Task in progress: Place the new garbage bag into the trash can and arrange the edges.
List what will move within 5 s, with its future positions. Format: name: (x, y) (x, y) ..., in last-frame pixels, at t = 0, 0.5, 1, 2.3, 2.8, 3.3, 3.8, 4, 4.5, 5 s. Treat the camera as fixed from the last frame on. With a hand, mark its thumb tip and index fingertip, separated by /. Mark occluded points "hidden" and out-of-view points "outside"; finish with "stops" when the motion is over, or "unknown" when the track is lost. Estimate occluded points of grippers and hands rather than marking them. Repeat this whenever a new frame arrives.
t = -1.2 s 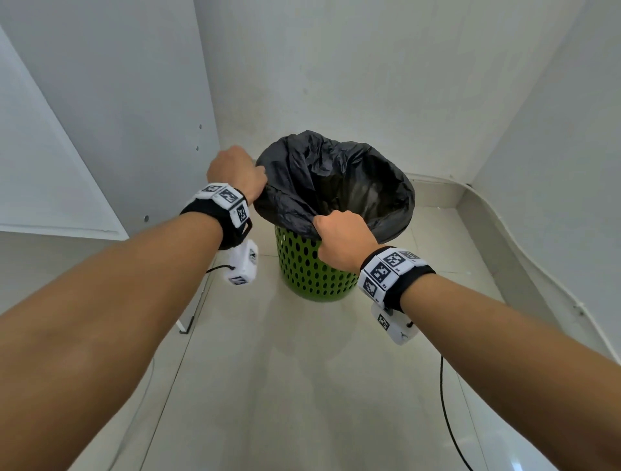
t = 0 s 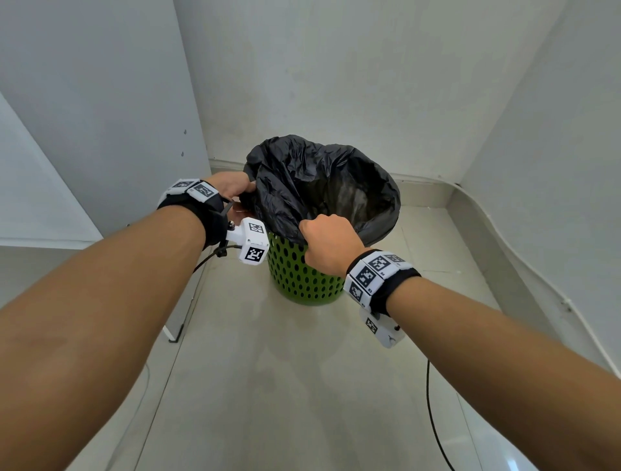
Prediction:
green perforated trash can: (310, 258) (310, 258) (310, 258) (346, 237) (368, 266) (378, 263) (378, 271) (376, 269) stops
black garbage bag: (321, 188) (323, 188) (323, 188) (347, 222) (366, 261) (378, 258) (380, 267) (376, 264) stops
left hand: (251, 192)/(258, 196) (258, 191)/(258, 206) (259, 197)/(263, 203) (281, 207)/(280, 199) (301, 219)/(306, 196) (307, 216)/(312, 193) (308, 221)/(314, 196) (308, 219)/(312, 194) (308, 219)/(310, 195) (303, 218)/(306, 195)
right hand: (312, 242)/(313, 238) (311, 240)/(313, 236) (311, 240)/(313, 236) (335, 216)/(333, 194) (331, 252)/(359, 215) (334, 253)/(336, 255) (323, 262)/(330, 244) (326, 281)/(335, 267) (320, 254)/(331, 249) (320, 261)/(341, 238)

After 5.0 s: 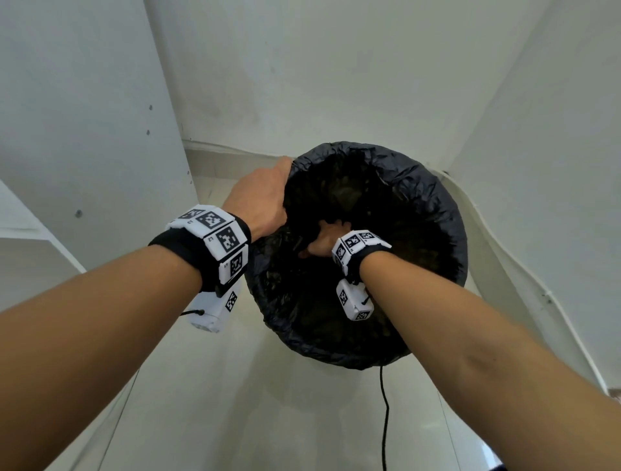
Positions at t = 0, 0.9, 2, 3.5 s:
green perforated trash can: (353, 258) (280, 245) (278, 244) (274, 249)
black garbage bag: (356, 254) (283, 181) (284, 183) (275, 177)
left hand: (279, 206)/(282, 181) (229, 191)/(218, 194) (221, 142)/(191, 135) (301, 235)/(299, 229)
right hand: (300, 251)/(323, 227) (354, 193)/(350, 206) (359, 179)/(360, 190) (313, 211)/(300, 226)

